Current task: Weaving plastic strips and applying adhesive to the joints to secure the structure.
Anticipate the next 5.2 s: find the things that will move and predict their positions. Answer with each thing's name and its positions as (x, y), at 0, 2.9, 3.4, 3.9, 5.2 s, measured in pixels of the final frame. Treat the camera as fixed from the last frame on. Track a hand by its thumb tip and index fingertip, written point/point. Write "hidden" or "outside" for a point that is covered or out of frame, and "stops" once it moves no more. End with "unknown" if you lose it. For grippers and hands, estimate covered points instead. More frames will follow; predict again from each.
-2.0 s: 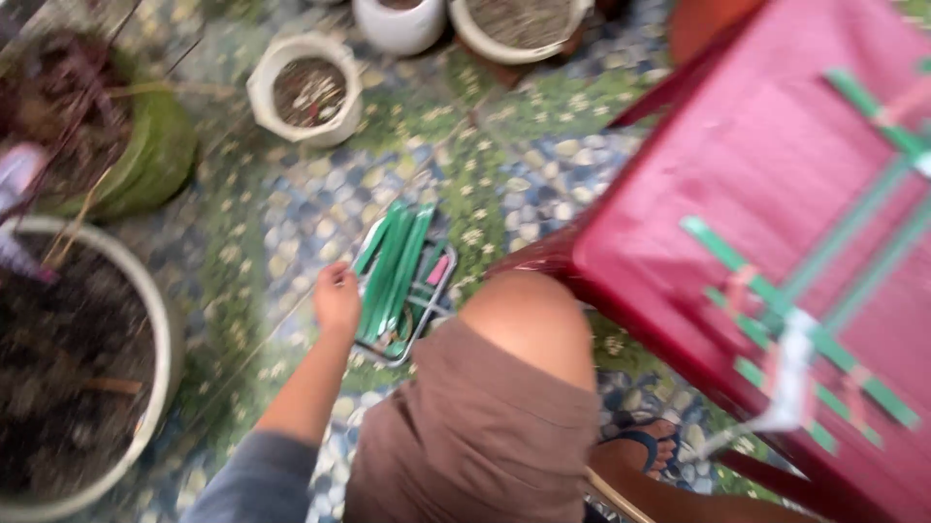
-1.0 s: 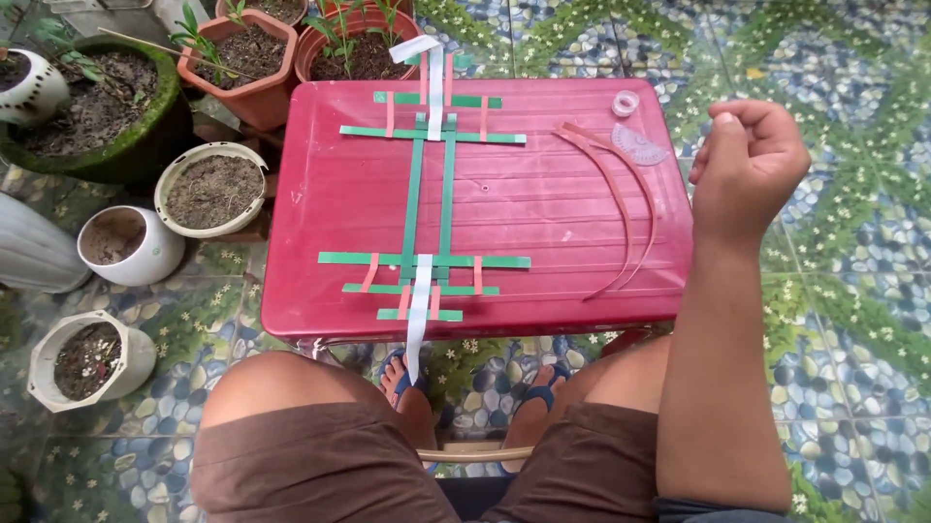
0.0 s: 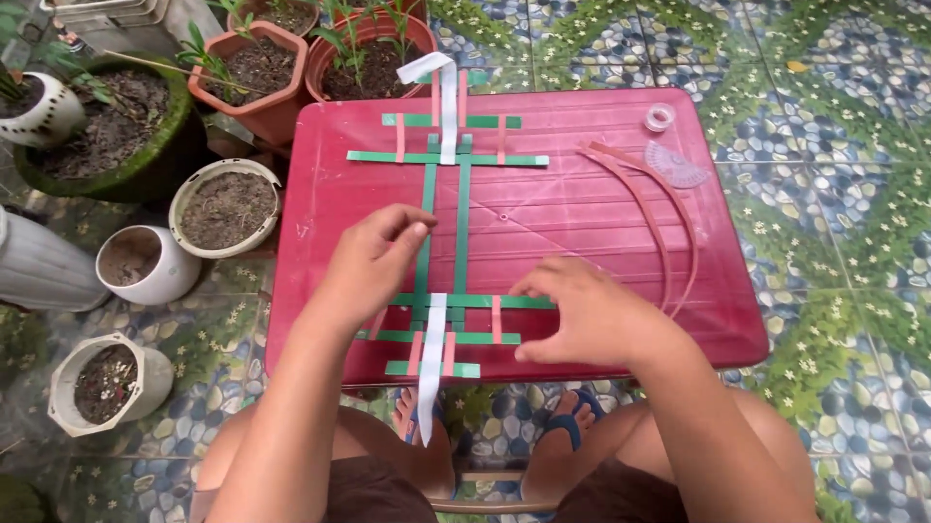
white 502 glue box: hidden outside outside (165, 412) (631, 219)
left hand: (416, 230)/(433, 223) outside outside (153, 423)/(145, 419) (599, 232)/(578, 195)

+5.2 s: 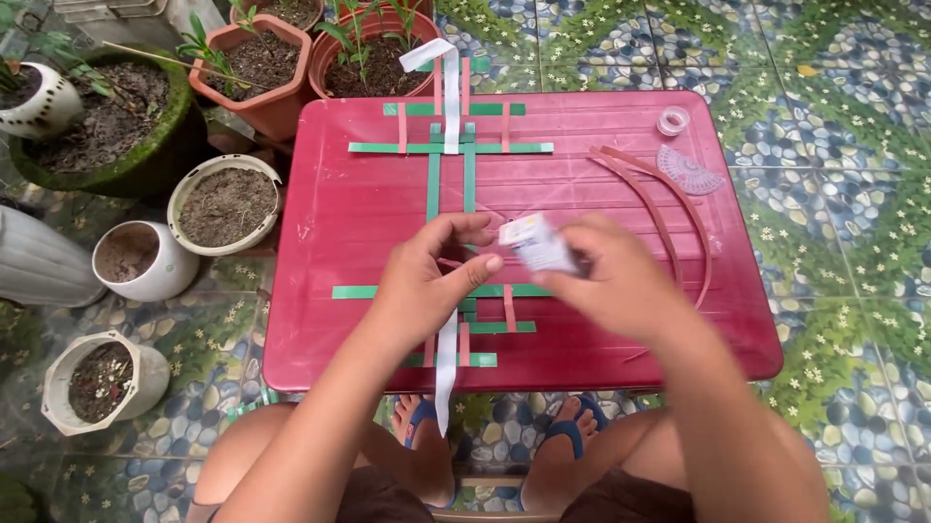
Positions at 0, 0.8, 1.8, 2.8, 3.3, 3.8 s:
white 502 glue box: (537, 244) (586, 210) stops
long pink plastic strip: (662, 230) (662, 230) (656, 242) (642, 242) stops
left hand: (501, 259)/(486, 220) (464, 243)/(467, 236) (470, 255)/(477, 249) (463, 251)/(471, 245) (295, 265)/(301, 192) (241, 470)/(244, 430)
right hand: (547, 283)/(552, 257) (583, 236)/(592, 207) (679, 248)/(650, 246) (663, 243)/(644, 240) (664, 243)/(646, 241) (671, 244)/(649, 244)

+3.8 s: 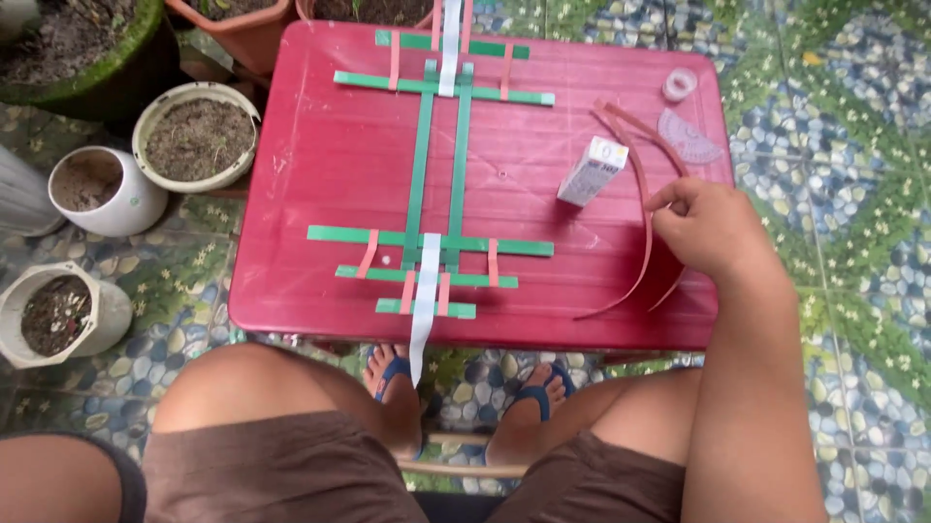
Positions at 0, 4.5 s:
long pink plastic strip: (646, 211) (613, 145)
left hand: (206, 418)/(211, 379) (270, 378)/(270, 377)

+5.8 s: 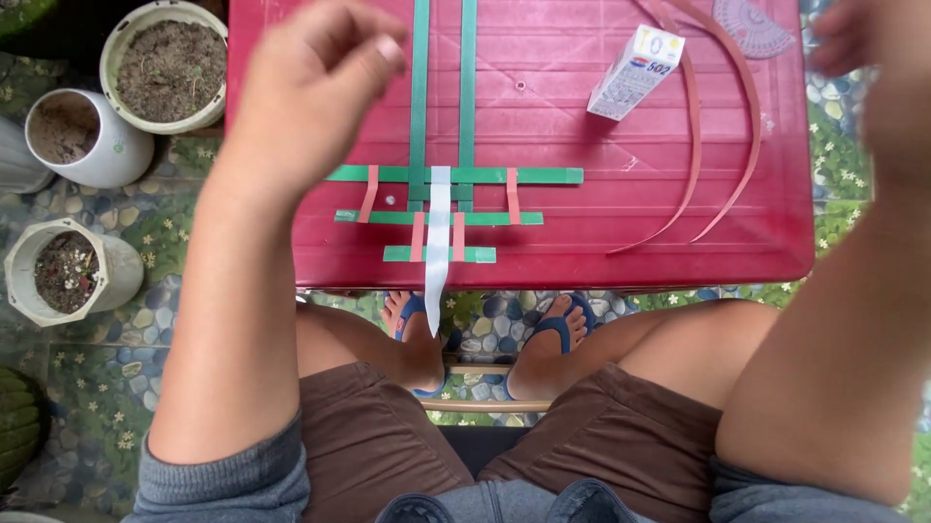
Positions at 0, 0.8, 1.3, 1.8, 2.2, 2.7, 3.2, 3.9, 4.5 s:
white 502 glue box: (634, 73) (596, 76) (535, 81) (528, 95) (548, 62) (549, 52) (549, 57) (545, 43) (543, 49)
left hand: (392, 51)/(400, 48) (478, 120)/(484, 64) (499, 108)/(497, 77) (486, 136)/(464, 107) (474, 100)/(482, 72) (484, 84)/(489, 60) (498, 93)/(509, 70) (519, 92)/(489, 23) (504, 86)/(491, 41)
right hand: (831, 2)/(795, 40) (572, 125)/(592, 77) (553, 107)/(550, 80) (549, 108)/(541, 79) (548, 102)/(557, 65) (546, 92)/(559, 61) (549, 86)/(559, 59) (563, 74)/(588, 49) (564, 83)/(586, 50)

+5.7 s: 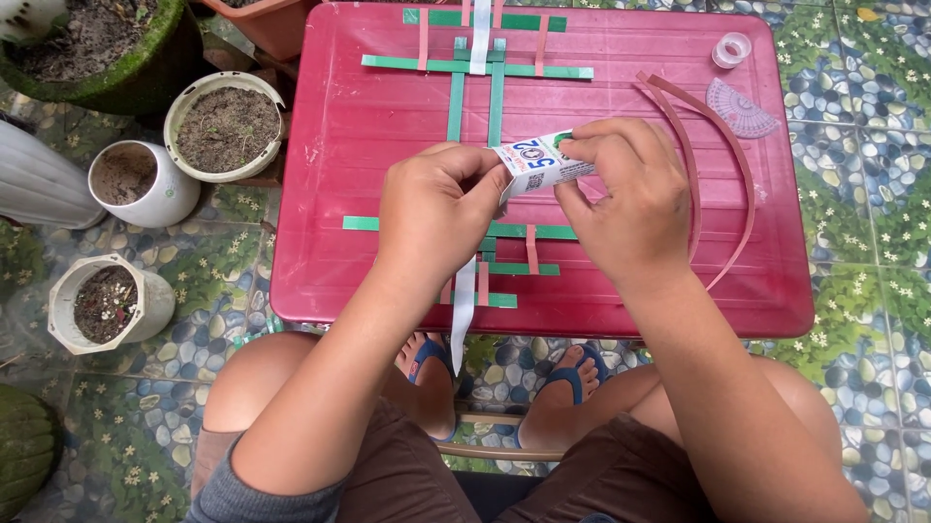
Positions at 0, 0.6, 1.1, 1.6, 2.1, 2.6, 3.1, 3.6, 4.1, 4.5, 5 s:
white 502 glue box: (541, 163) (536, 164) (537, 161) (555, 151) (565, 142) (591, 149) (547, 157) (420, 91) (338, 93) stops
small white glue bottle: hidden hidden hidden (495, 143) (463, 82) (450, 114) (463, 146) (379, 104) (298, 93) stops
left hand: (502, 172)/(509, 175) (503, 178)/(501, 193) (492, 169)/(495, 173) (493, 152)/(485, 130) (423, 88)/(419, 81) (417, 98)/(430, 74) (510, 161)/(493, 127) (443, 131)/(420, 101) (336, 109)/(325, 87) (335, 111)/(328, 78) (342, 121)/(324, 70)
right hand: (569, 157)/(566, 154) (566, 162)/(562, 157) (558, 160)/(560, 151) (572, 151)/(581, 137) (562, 178)/(591, 158) (604, 159)/(566, 129) (520, 198)/(561, 139) (535, 190)/(567, 116) (569, 166)/(596, 109) stops

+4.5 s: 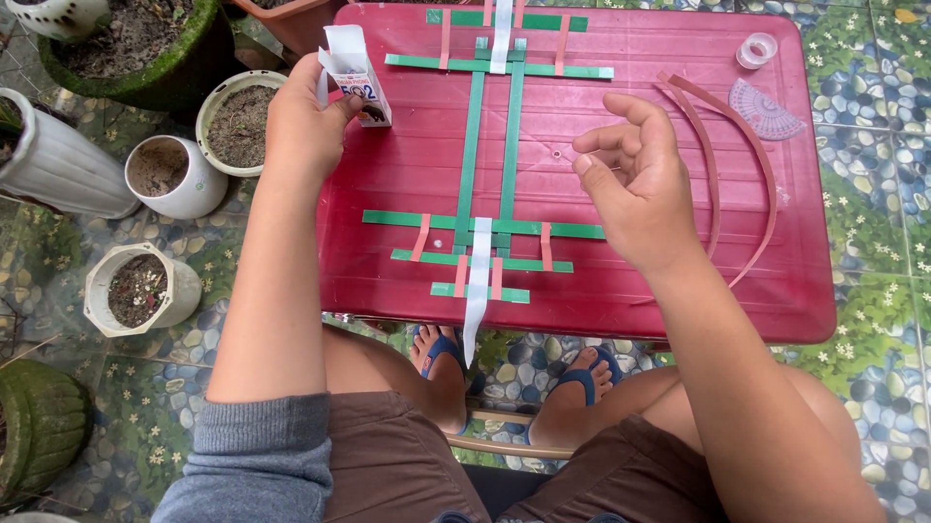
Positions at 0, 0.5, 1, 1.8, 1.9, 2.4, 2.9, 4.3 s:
small white glue bottle: (321, 87) (318, 89) (312, 79) (485, 142) (486, 145) (492, 150) (512, 193) (501, 175)
long pink plastic strip: (713, 182) (713, 182) (713, 182) (713, 182) (713, 182) (705, 193) (672, 157) (668, 172)
left hand: (356, 104)/(350, 72) (362, 113)/(347, 64) (335, 73)/(342, 109) (492, 142)/(507, 153) (493, 146)/(510, 153) (493, 151)/(515, 160) (552, 225)/(565, 187) (574, 168)/(570, 165)
right hand: (580, 162)/(606, 106) (581, 162)/(606, 107) (621, 142)/(648, 93) (711, 179)/(700, 175) (731, 184)/(722, 191) (697, 227)/(712, 226) (670, 178)/(661, 153) (600, 195)/(602, 177)

